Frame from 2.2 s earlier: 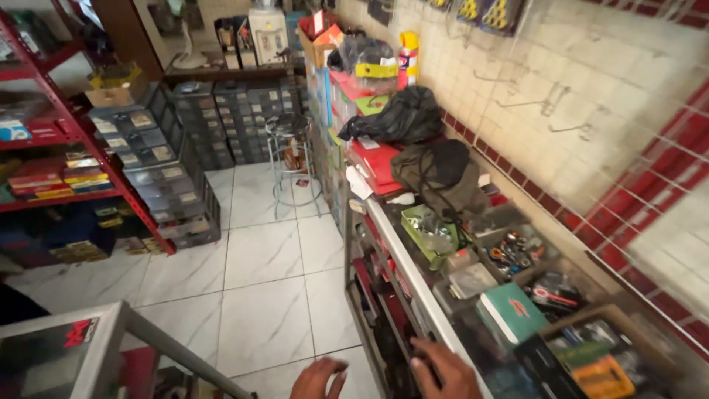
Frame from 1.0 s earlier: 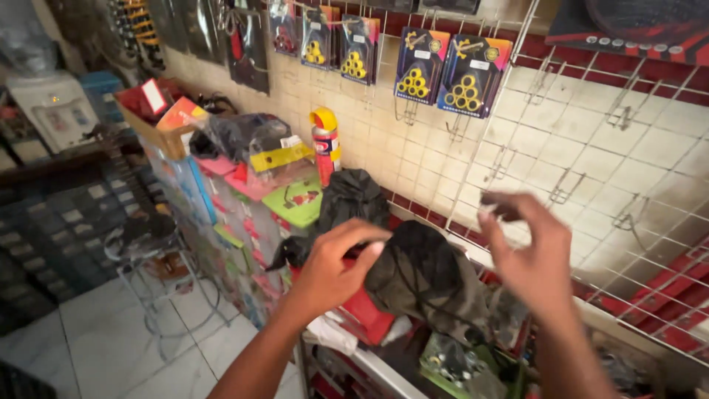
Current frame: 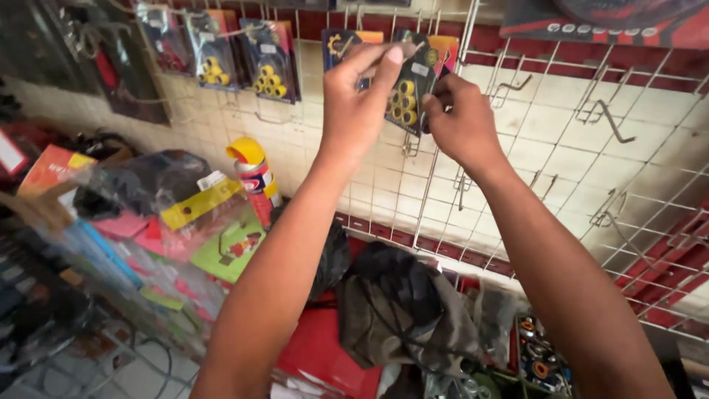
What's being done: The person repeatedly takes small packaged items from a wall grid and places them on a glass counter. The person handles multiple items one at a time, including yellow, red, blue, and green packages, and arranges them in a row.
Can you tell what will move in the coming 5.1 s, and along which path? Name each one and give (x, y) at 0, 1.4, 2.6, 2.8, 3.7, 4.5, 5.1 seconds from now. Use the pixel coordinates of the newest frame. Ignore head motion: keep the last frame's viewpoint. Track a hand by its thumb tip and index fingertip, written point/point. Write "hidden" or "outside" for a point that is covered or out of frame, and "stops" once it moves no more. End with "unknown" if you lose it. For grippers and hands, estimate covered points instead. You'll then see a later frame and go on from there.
blister pack of yellow rollers: (418, 83) (429, 90) (333, 376) (319, 392) outside outside hidden
left hand: (397, 54)/(407, 48) (419, 43)/(421, 42) (310, 382)/(324, 367) outside outside unknown
right hand: (428, 99)/(432, 99) (463, 93)/(457, 90) (358, 361)/(347, 355) (344, 377)/(331, 370) outside outside unknown

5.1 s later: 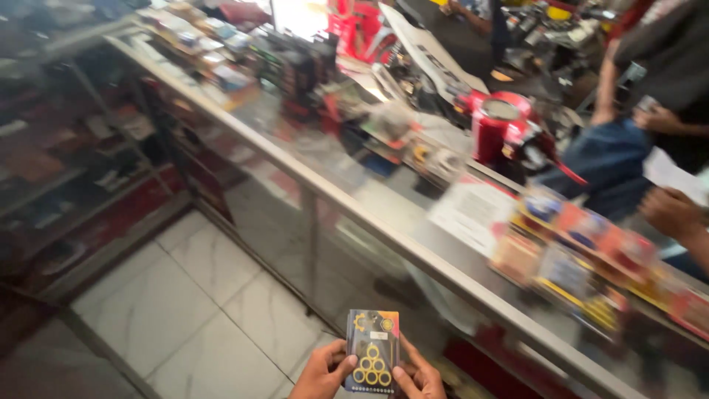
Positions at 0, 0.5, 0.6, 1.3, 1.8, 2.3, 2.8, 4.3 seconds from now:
blister pack of yellow rollers: (372, 351) (262, 295) (247, 285) (208, 192) (236, 155) (239, 124) (249, 129) (266, 122)
left hand: (355, 358)/(360, 352) (232, 301)/(236, 310) (216, 296)/(223, 300) (184, 204)/(190, 197) (204, 151)/(214, 146) (204, 109)/(213, 101) (213, 115)/(223, 104) (229, 104)/(236, 91)
right hand: (396, 369)/(398, 333) (273, 304)/(279, 275) (256, 290)/(262, 263) (210, 184)/(217, 161) (221, 160)/(233, 134) (212, 125)/(229, 98) (220, 128)/(239, 107) (239, 116)/(249, 104)

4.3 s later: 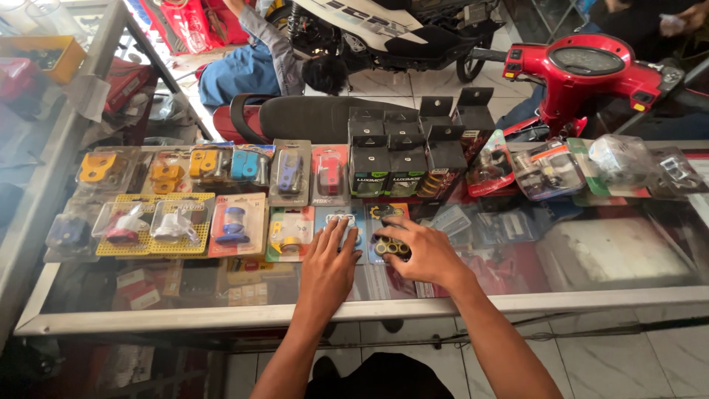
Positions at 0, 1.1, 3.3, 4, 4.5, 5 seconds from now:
left hand: (358, 253)/(353, 229) (373, 263)/(371, 261) outside outside unknown
right hand: (387, 259)/(377, 233) outside/(511, 383) outside outside unknown

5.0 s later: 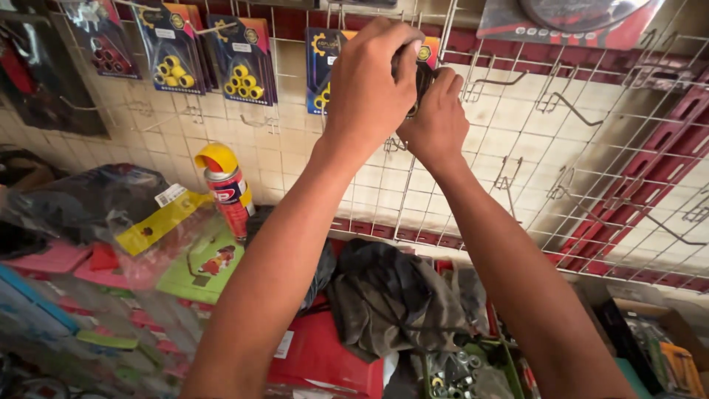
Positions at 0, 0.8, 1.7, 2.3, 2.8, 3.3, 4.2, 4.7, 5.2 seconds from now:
blister pack of yellow rollers: (422, 69) (414, 77) (419, 95) (465, 150) (367, 290) (373, 370) outside outside outside
left hand: (413, 43)/(416, 37) (407, 53)/(410, 48) (410, 42)/(399, 33) (406, 154)/(403, 114) (342, 298)/(332, 254) (354, 371)/(334, 334) outside outside outside
right hand: (391, 109)/(434, 80) (394, 104)/(424, 88) (442, 99)/(437, 90) (487, 171)/(483, 155) (389, 295)/(402, 255) (393, 363)/(384, 321) outside outside outside

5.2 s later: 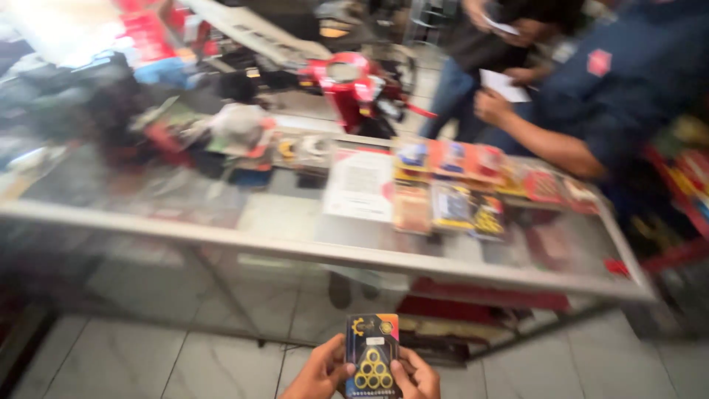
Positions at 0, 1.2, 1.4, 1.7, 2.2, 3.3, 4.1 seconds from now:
blister pack of yellow rollers: (372, 357) (31, 334) (3, 313) outside outside (24, 165) (26, 167)
left hand: (353, 366)/(359, 339) (30, 358)/(9, 334) (5, 337)/(6, 319) outside outside/(8, 217) (2, 189)/(6, 165) (7, 194)/(14, 176)
right hand: (394, 360)/(388, 346) (65, 335)/(68, 288) (29, 336)/(29, 295) (5, 292)/(1, 244) (2, 248)/(14, 203) (39, 197)/(51, 164) (42, 198)/(57, 167)

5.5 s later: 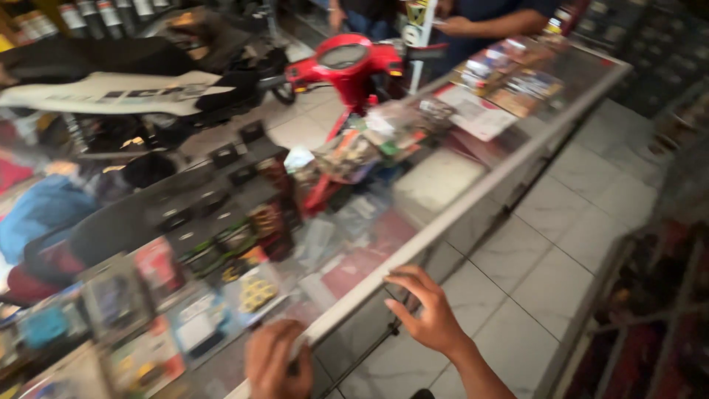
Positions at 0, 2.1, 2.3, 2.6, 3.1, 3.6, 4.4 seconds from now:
right hand: (389, 305)/(386, 279) (660, 267)/(659, 267) (708, 234)/(708, 233) outside outside outside outside

